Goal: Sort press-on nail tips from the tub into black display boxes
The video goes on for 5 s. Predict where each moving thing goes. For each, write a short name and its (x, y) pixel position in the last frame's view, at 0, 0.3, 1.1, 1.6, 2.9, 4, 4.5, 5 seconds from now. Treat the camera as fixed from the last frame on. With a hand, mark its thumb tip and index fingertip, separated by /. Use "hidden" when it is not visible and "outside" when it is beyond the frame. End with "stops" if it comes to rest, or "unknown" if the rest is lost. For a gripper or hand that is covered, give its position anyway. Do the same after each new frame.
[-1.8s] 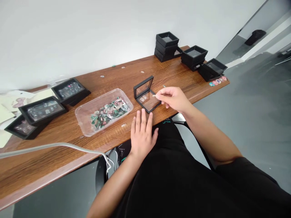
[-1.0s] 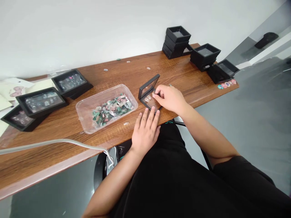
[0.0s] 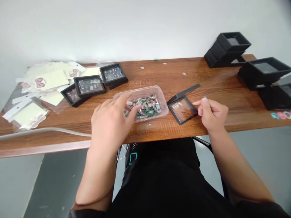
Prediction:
clear nail tip with silver decoration: hidden hidden hidden hidden hidden hidden (194, 127) (196, 117)
left hand: (137, 108)/(133, 94) (141, 108)/(139, 103) (152, 104)/(149, 108) (151, 98)/(147, 105) (187, 125)/(183, 128) (185, 140)/(195, 142) (188, 138)/(194, 136) (188, 138)/(196, 133)
right hand: (203, 100)/(193, 106) (194, 107)/(189, 110) (193, 110)/(190, 105) (199, 111)/(196, 108) (191, 125)/(191, 120) (196, 130)/(190, 126) (194, 138)/(188, 123) (194, 123)/(190, 114)

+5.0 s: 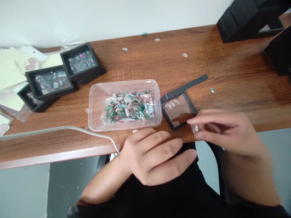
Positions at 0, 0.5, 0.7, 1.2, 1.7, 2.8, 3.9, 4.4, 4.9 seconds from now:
clear nail tip with silver decoration: (195, 128) (184, 102) (185, 102) (184, 102) (182, 101) (180, 99) stops
left hand: (182, 158)/(193, 156) (179, 143)/(186, 141) (179, 140)/(186, 137) (178, 140)/(185, 137) (177, 140)/(184, 135) (176, 138)/(183, 136) (179, 149)/(185, 147) (105, 125)/(106, 116) (119, 127)/(120, 123)
right hand: (193, 134)/(187, 123) (184, 106)/(179, 100) (184, 106)/(179, 100) (183, 106)/(178, 100) (182, 105)/(176, 97) (182, 104)/(176, 95) (183, 103)/(177, 95) (198, 98)/(198, 87) unknown

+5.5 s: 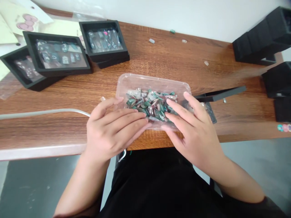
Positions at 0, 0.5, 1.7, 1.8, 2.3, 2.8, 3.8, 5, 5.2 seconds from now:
small clear glittery nail tip: hidden hidden (176, 135) (192, 141) (230, 112) (209, 103) (209, 108) (209, 105) (210, 106)
left hand: (146, 126)/(148, 122) (149, 127)/(149, 123) (147, 125)/(148, 122) (146, 124)/(147, 122) (143, 119)/(145, 119) (140, 120)/(145, 117) (141, 122)/(145, 117) (142, 117)/(145, 118) (143, 118)/(145, 118)
right hand: (167, 125)/(165, 118) (174, 129)/(169, 129) (178, 142)/(182, 141) (189, 146)/(196, 144) (232, 115)/(234, 116) (210, 106)/(215, 111) (210, 110)/(212, 113) (210, 107)/(212, 107) (211, 109)/(213, 108)

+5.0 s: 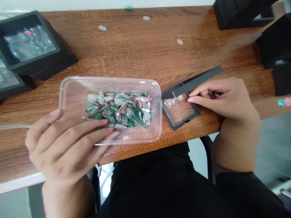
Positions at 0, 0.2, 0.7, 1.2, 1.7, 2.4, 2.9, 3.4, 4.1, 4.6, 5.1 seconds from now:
small clear glittery nail tip: (188, 98) (189, 99) (188, 98) (187, 94) (185, 94) (182, 98) hidden hidden hidden hidden hidden
left hand: (109, 129)/(107, 133) (111, 130)/(108, 132) (110, 130)/(107, 133) (110, 130)/(108, 133) (110, 130)/(108, 132) (109, 130)/(108, 134) (109, 131)/(109, 134) (109, 131)/(108, 135) (108, 131)/(108, 135) (111, 131)/(107, 132) (113, 138)/(109, 142)
right hand: (188, 101)/(192, 100) (190, 103)/(192, 100) (191, 101)/(188, 99) (187, 97)/(187, 96) (187, 97)/(185, 96) (185, 98)/(185, 102) (183, 98)/(180, 99) (173, 110)/(174, 101) (188, 97)/(186, 95) (192, 95)/(192, 98) (201, 91)/(203, 92)

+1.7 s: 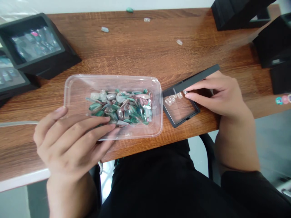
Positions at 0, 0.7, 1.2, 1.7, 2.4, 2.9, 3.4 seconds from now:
left hand: (112, 128)/(110, 129) (111, 128)/(111, 130) (111, 128)/(111, 131) (112, 128)/(111, 132) (111, 128)/(110, 132) (113, 128)/(109, 129) (115, 135)/(112, 138)
right hand: (187, 95)/(184, 94) (185, 96)/(185, 99) (183, 96)/(180, 97) (174, 107)/(174, 99) (188, 95)/(186, 93) (191, 93)/(191, 96) (200, 89)/(202, 90)

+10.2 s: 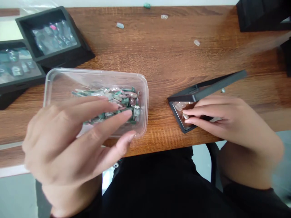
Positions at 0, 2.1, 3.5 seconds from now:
clear plastic tub of nail tips: (97, 103) (109, 108) (103, 113)
left hand: (123, 132)/(126, 114) (71, 125)/(47, 104) (81, 137)/(78, 143)
right hand: (189, 119)/(185, 119) (143, 105)/(155, 115) (129, 97)/(139, 104)

